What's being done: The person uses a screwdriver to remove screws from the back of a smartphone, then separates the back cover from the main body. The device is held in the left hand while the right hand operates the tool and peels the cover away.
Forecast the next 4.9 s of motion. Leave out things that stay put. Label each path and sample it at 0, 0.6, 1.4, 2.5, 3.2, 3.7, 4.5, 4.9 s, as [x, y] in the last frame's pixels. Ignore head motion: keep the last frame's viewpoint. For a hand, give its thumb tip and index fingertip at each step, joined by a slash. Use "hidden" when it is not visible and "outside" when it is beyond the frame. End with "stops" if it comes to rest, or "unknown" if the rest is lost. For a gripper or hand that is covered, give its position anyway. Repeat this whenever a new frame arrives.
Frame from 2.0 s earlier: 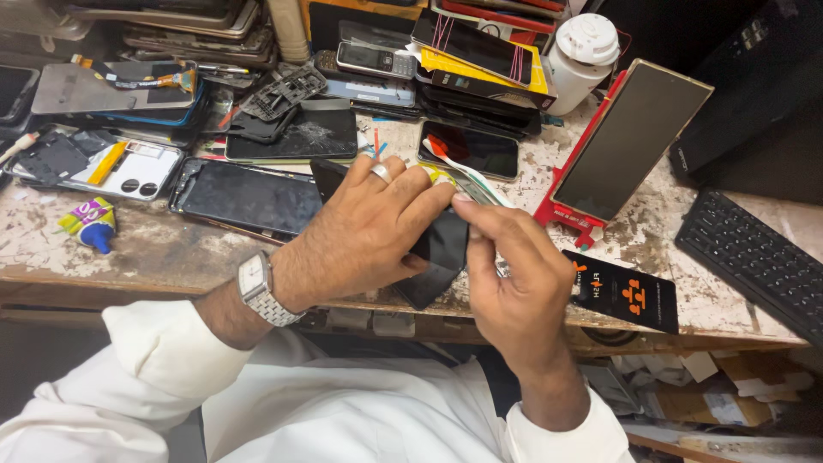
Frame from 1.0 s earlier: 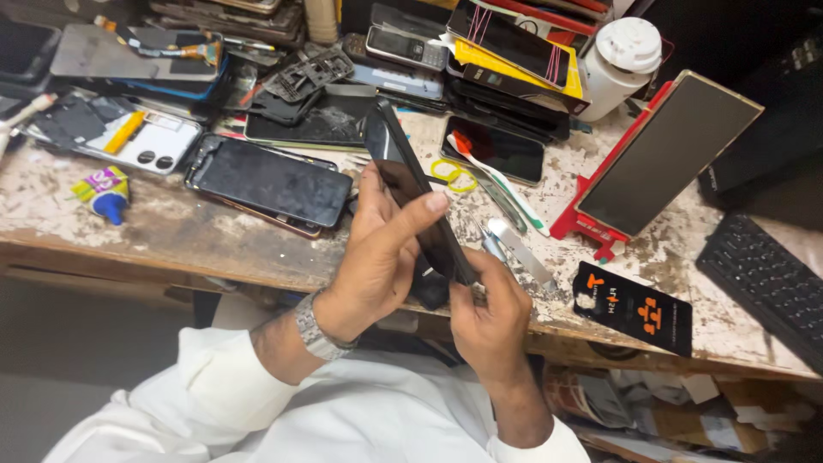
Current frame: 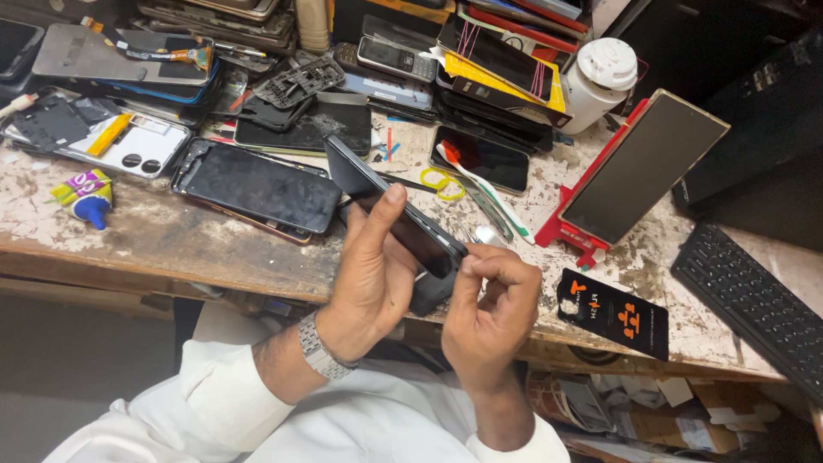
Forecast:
black smartphone body: [393, 208] [393, 202] [428, 200] [465, 241] [411, 195] [395, 202] [360, 216] [352, 220]
black plastic phone frame: hidden hidden hidden hidden hidden [410, 184] [406, 201] [407, 200]
left hand: [395, 193]/[390, 164] [406, 209]/[388, 168] [454, 247]/[410, 150] [441, 281]/[499, 192] [414, 172]/[402, 139] [407, 185]/[387, 141] [333, 175]/[383, 139] [315, 178]/[376, 142]
right hand: [465, 262]/[485, 258] [445, 247]/[444, 210] [484, 187]/[478, 152] [546, 248]/[535, 224] [483, 272]/[487, 254] [456, 272]/[450, 243] [435, 278]/[436, 238] [434, 267]/[430, 235]

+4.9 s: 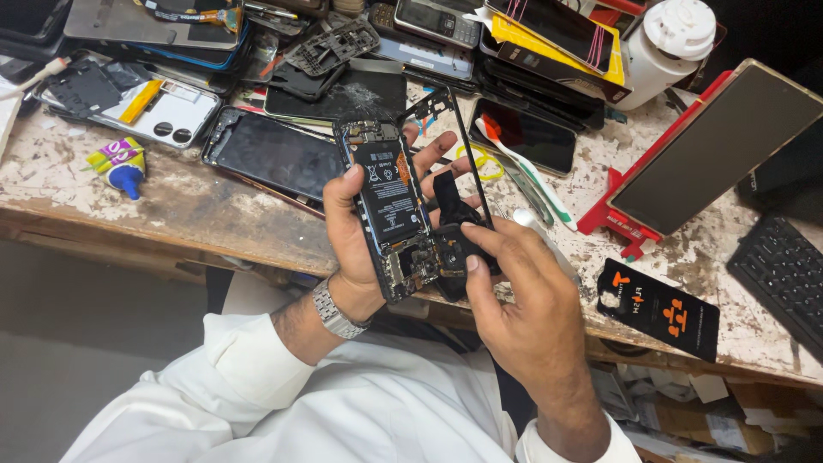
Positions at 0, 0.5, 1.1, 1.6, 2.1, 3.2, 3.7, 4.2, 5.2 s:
left hand: [353, 165]/[417, 125] [344, 168]/[413, 128] [350, 176]/[410, 129] [351, 175]/[409, 129] [347, 174]/[407, 134] [346, 172]/[413, 131] [346, 172]/[413, 129] [348, 171]/[414, 129] [353, 197]/[399, 115]
right hand: [472, 261]/[471, 228] [472, 260]/[475, 218] [434, 241]/[449, 208] [426, 243]/[451, 198] [425, 246]/[451, 200] [420, 246]/[450, 186] [423, 245]/[447, 181] [424, 246]/[443, 186] [432, 244]/[443, 225]

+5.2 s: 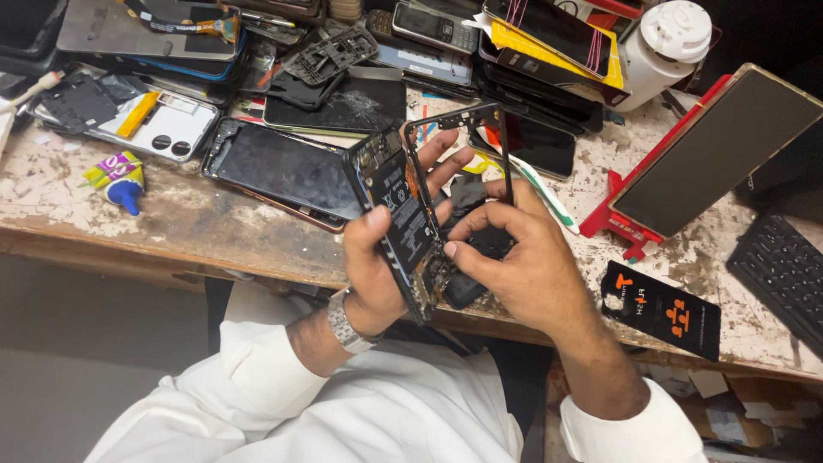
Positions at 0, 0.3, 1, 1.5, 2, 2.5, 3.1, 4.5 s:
black smartphone body: [396, 221] [397, 236] [398, 244] [391, 252] [397, 259] [389, 256] [386, 256] [373, 263]
black plastic phone frame: [463, 193] [457, 191] [454, 194] [448, 201] [454, 208] [445, 206] stops
left hand: [378, 208]/[418, 122] [404, 254]/[402, 125] [431, 303]/[404, 179] [433, 309]/[387, 172] [441, 319]/[391, 182] [416, 314]/[386, 179] [400, 316]/[417, 202] [386, 323]/[367, 163]
right hand: [452, 253]/[462, 233] [446, 256]/[454, 238] [444, 266]/[444, 243] [433, 268]/[438, 243] [435, 272]/[438, 251] [433, 272]/[439, 254] stops

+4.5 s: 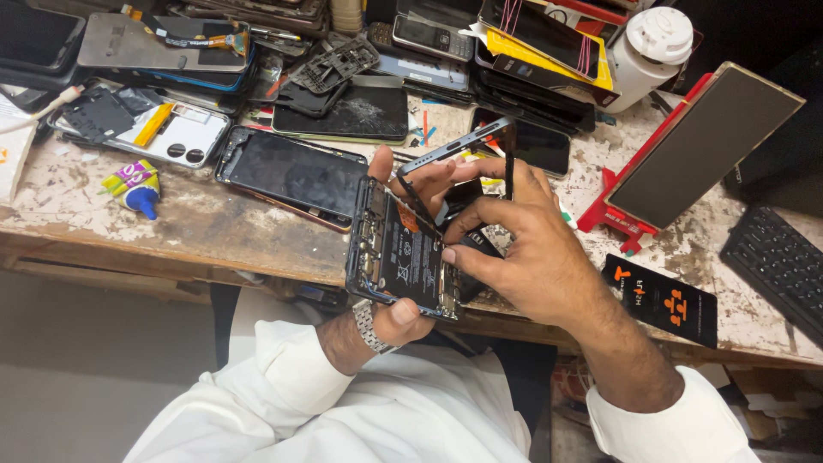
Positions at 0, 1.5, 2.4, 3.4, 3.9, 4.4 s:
black smartphone body: [401, 248] [391, 252] [377, 230] stops
left hand: [420, 301]/[390, 156] [419, 300]/[415, 186] [329, 222]/[388, 124] [314, 184]/[409, 131] stops
right hand: [449, 263]/[455, 242] [441, 261]/[447, 244] [482, 238]/[466, 223] [477, 246]/[461, 222] [475, 247]/[460, 223] [469, 248]/[461, 214]

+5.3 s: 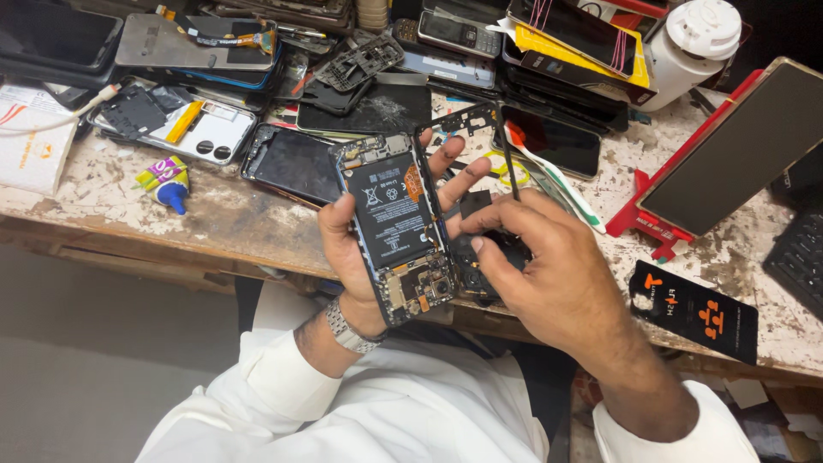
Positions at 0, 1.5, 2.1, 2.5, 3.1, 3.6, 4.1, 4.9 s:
black smartphone body: [392, 228] [443, 245] [484, 309] [469, 314] [452, 310] [473, 288] [518, 263] [593, 278]
black plastic phone frame: [476, 202] [486, 221] [488, 260] [501, 267] [492, 259] [487, 231] [504, 190] [488, 208]
left hand: [341, 189]/[429, 129] [418, 235]/[419, 175] [437, 280]/[455, 270] [447, 272]/[461, 267] [441, 269]/[453, 250] [435, 260]/[450, 239] [456, 221]/[481, 219] [426, 251]/[438, 246]
right hand: [480, 244]/[473, 225] [526, 252]/[522, 230] [538, 254]/[530, 230] [497, 295]/[509, 270] [490, 273]/[494, 255] [522, 277]/[547, 255] [536, 279]/[534, 257] [618, 301]/[614, 265]

